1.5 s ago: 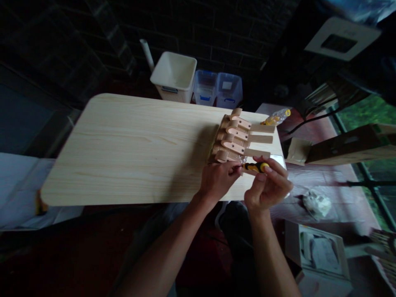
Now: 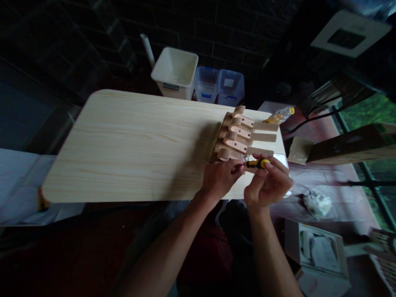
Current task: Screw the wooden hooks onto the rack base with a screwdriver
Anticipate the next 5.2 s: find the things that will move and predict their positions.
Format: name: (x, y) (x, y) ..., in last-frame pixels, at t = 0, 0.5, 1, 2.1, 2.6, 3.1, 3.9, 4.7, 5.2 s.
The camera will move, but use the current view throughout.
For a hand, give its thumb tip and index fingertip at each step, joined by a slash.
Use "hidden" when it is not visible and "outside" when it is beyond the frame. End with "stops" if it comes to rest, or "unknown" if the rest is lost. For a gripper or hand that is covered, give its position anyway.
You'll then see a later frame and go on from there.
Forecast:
right hand: (259, 171)/(267, 166) (261, 169)/(272, 167) (259, 168)/(271, 167) (263, 166)/(272, 163) (267, 167)/(272, 162) (263, 169)/(272, 166) (265, 170)/(270, 166) (265, 171)/(271, 167) (261, 169)/(269, 166)

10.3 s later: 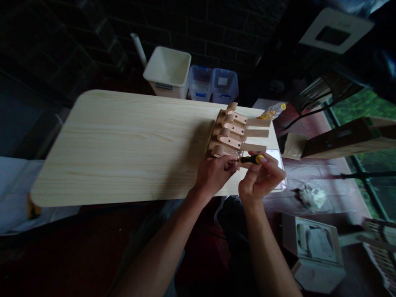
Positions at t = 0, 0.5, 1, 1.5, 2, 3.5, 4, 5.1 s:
right hand: (253, 165)/(261, 161) (247, 159)/(260, 158) (252, 166)/(259, 162) (249, 163)/(260, 160) (250, 163)/(259, 158) (252, 166)/(259, 162) (250, 161)/(260, 159) (253, 167)/(260, 161)

